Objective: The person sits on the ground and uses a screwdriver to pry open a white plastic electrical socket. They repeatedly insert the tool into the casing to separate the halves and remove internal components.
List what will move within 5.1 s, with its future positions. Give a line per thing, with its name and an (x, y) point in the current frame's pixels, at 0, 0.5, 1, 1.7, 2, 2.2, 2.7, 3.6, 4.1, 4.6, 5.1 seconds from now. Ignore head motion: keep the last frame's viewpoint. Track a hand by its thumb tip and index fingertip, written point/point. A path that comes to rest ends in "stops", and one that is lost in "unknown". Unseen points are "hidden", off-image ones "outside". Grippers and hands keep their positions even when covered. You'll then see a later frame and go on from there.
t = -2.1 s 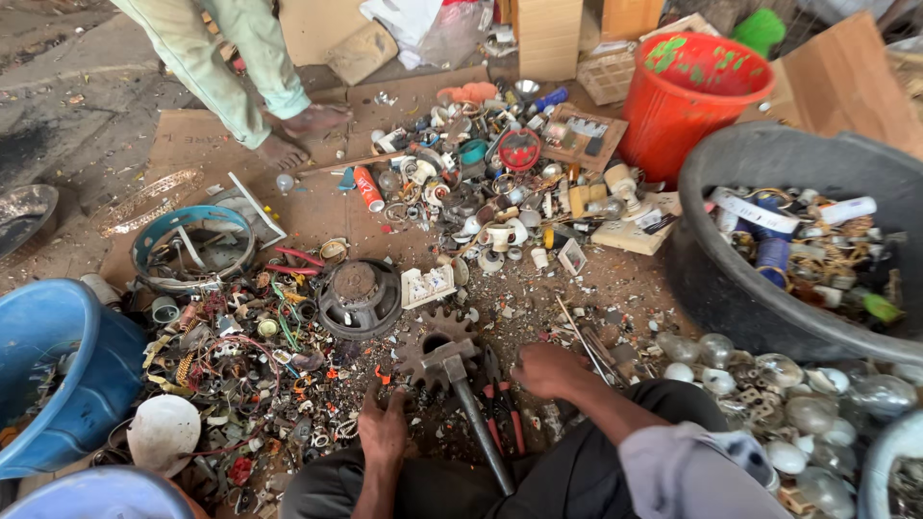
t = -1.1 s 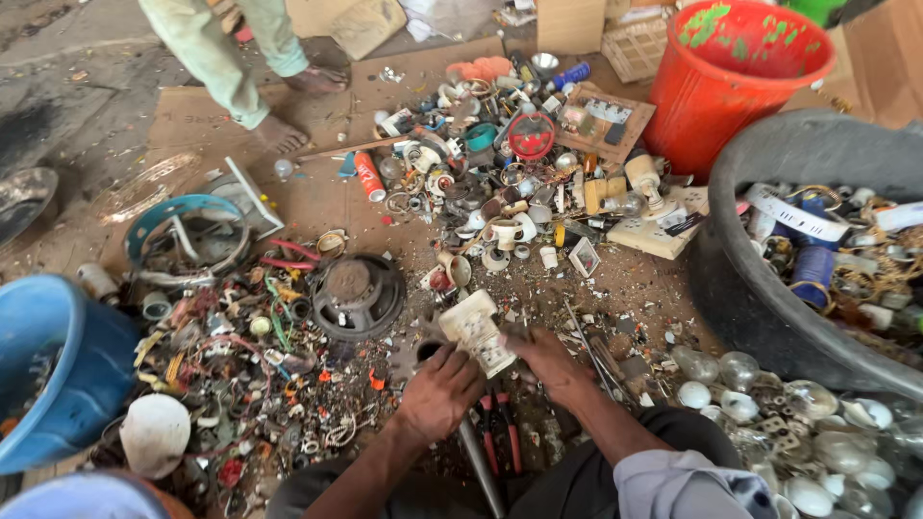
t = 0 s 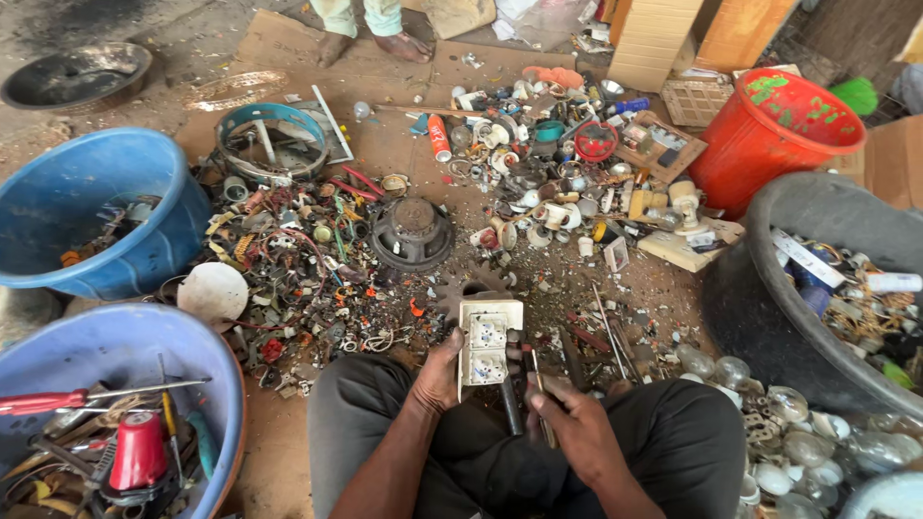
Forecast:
white plastic electrical socket: (487, 343) (497, 352) (501, 353) (500, 363) (496, 354) (499, 357) (499, 362) stops
left hand: (456, 329)/(504, 319) (474, 345)/(510, 329) (481, 345)/(513, 330) (485, 342)/(507, 339) (473, 328)/(513, 331) (479, 333)/(512, 337) (488, 339)/(510, 347) (497, 344)/(512, 351) (501, 345)/(525, 350) (500, 343)/(522, 347) (502, 345)/(512, 349)
right hand: (538, 400)/(530, 383) (525, 388)/(524, 368) (525, 383)/(518, 370) (534, 385)/(523, 381) (528, 393)/(525, 376) (527, 390)/(524, 372) (534, 396)/(533, 378) (532, 402)/(523, 391) (537, 393)/(533, 375) stops

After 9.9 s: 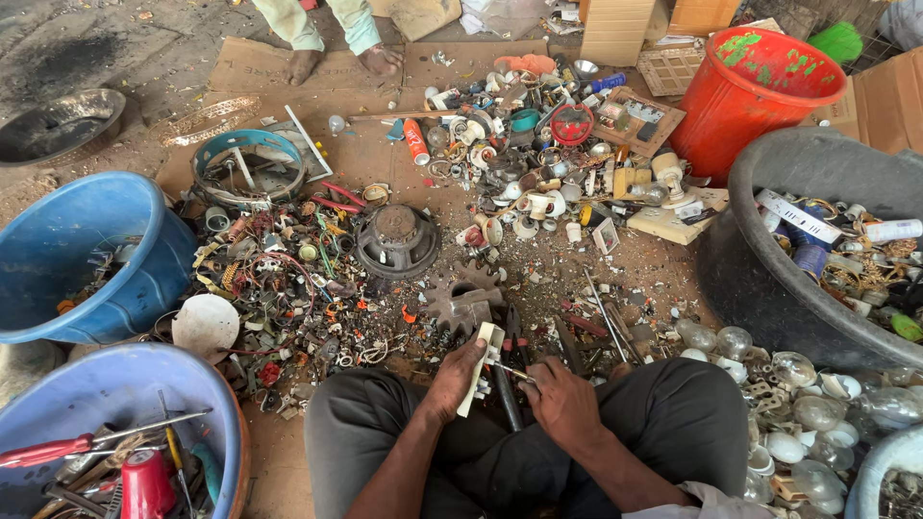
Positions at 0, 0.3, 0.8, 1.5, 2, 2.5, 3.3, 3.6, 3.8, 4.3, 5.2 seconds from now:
white plastic electrical socket: (482, 365) (484, 366) (484, 366) (500, 376) (501, 387) (497, 386) (504, 387) (501, 377) (491, 367) stops
thin dark-handled screwdriver: (519, 373) (517, 373) (519, 373) (522, 369) (524, 378) (519, 376) (530, 373) (560, 341) (561, 338) (555, 342) (518, 382)
left hand: (481, 340)/(497, 341) (481, 339)/(502, 347) (475, 341)/(496, 353) (478, 350)/(504, 356) (488, 354)/(515, 363) (486, 355)/(512, 365) (488, 354)/(514, 366) (480, 350)/(512, 360) (468, 341)/(501, 346) (453, 334)/(496, 332) (469, 341)/(505, 336)
right hand: (524, 387)/(531, 373) (525, 387)/(533, 377) (528, 375)/(537, 377) (514, 375)/(515, 359) (516, 378)/(516, 369) (513, 380)/(517, 373) (525, 367)/(528, 361) (539, 349)/(537, 352) (540, 346)/(537, 349) (537, 352)/(541, 336) (520, 393)/(520, 372)

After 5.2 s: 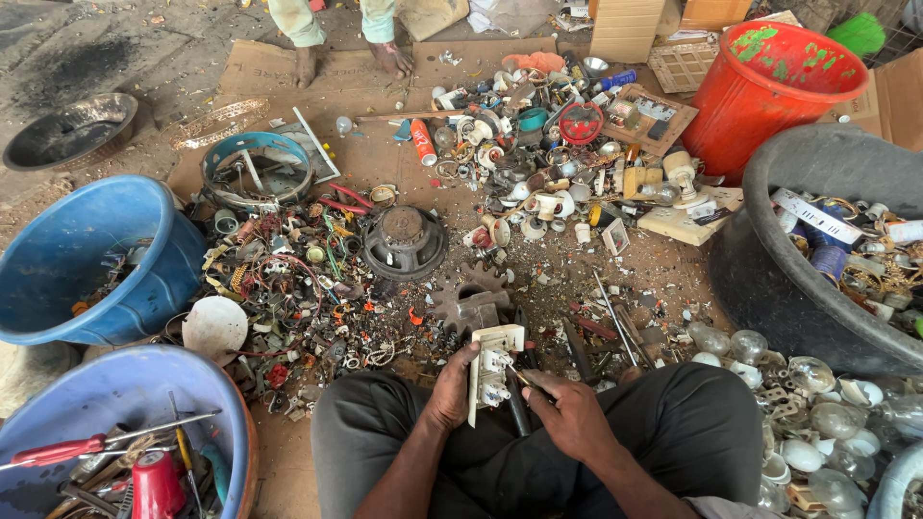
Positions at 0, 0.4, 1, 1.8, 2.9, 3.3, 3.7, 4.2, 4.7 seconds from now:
left hand: (475, 341)/(511, 335) (489, 348)/(511, 338) (496, 361)/(513, 338) (501, 370)/(514, 347) (501, 359)/(500, 336) (499, 358)/(500, 336) (499, 355)/(499, 332) stops
right hand: (526, 394)/(527, 372) (531, 396)/(530, 372) (538, 391)/(525, 391) (532, 408)/(527, 388) (536, 392)/(546, 371) (533, 393)/(542, 384) (528, 388)/(540, 376) stops

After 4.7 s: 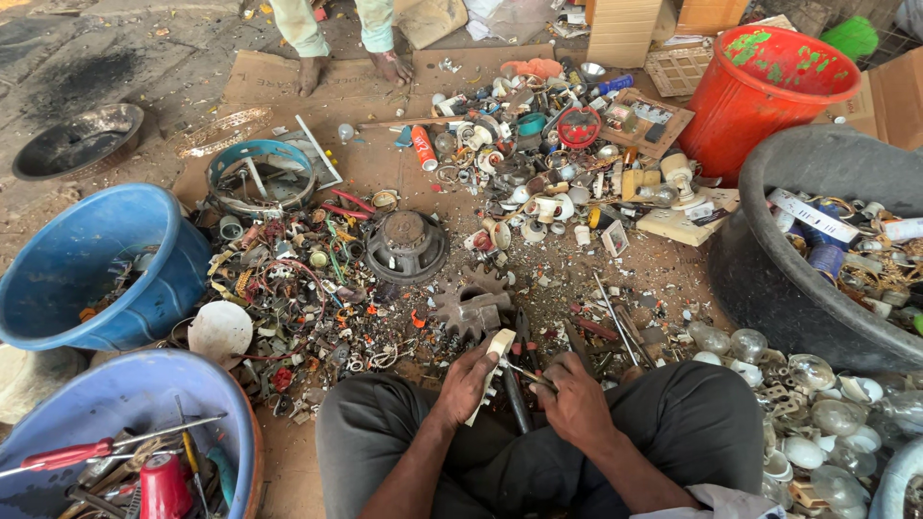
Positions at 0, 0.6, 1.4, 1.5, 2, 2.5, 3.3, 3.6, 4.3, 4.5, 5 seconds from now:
white plastic electrical socket: (493, 366) (496, 367) (495, 365) (495, 367) (495, 367) (494, 372) (525, 374) (506, 381) (493, 368) (491, 369) (473, 354)
thin dark-handled screwdriver: (534, 376) (536, 378) (535, 374) (535, 376) (535, 375) (539, 375) (554, 351) (569, 344) (539, 374) (536, 377) (516, 410)
left hand: (493, 356)/(501, 347) (497, 358)/(499, 338) (497, 358)/(498, 341) (497, 358)/(499, 341) (492, 353)/(499, 346) (490, 350)/(498, 345) (523, 377)/(525, 356) (493, 351)/(519, 363) (467, 338)/(506, 336) (464, 340)/(506, 336) (435, 332)/(482, 326)
right hand: (536, 386)/(546, 378) (543, 389)/(552, 377) (541, 383)/(545, 365) (547, 390)/(552, 378) (546, 386)/(551, 368) (548, 382)/(555, 367) (538, 367)/(538, 375) (549, 358)/(550, 367) (535, 388)/(538, 362) (532, 389)/(534, 366) (515, 419)/(507, 400)

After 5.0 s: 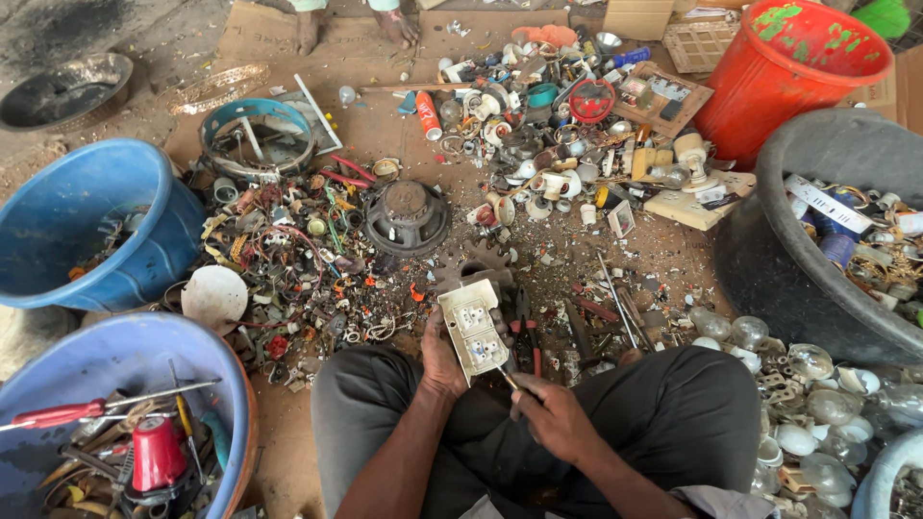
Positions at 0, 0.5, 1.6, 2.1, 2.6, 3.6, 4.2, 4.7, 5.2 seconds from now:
white plastic electrical socket: (475, 329) (469, 332) (492, 337) (496, 338) (495, 335) (490, 333) (488, 334) (490, 335) (481, 334)
left hand: (436, 305)/(485, 300) (434, 309)/(478, 301) (489, 333)/(509, 318) (494, 342)/(509, 322) (497, 335)/(506, 318) (491, 330)/(503, 319) (489, 327)/(496, 318) (492, 327)/(500, 315) (485, 318)/(485, 311)
right hand: (516, 395)/(507, 376) (509, 395)/(502, 373) (516, 403)/(506, 401) (516, 405)/(505, 398) (511, 403)/(506, 384) (518, 402)/(528, 388) (518, 397)/(535, 387) (521, 400)/(533, 375) (524, 396)/(529, 366)

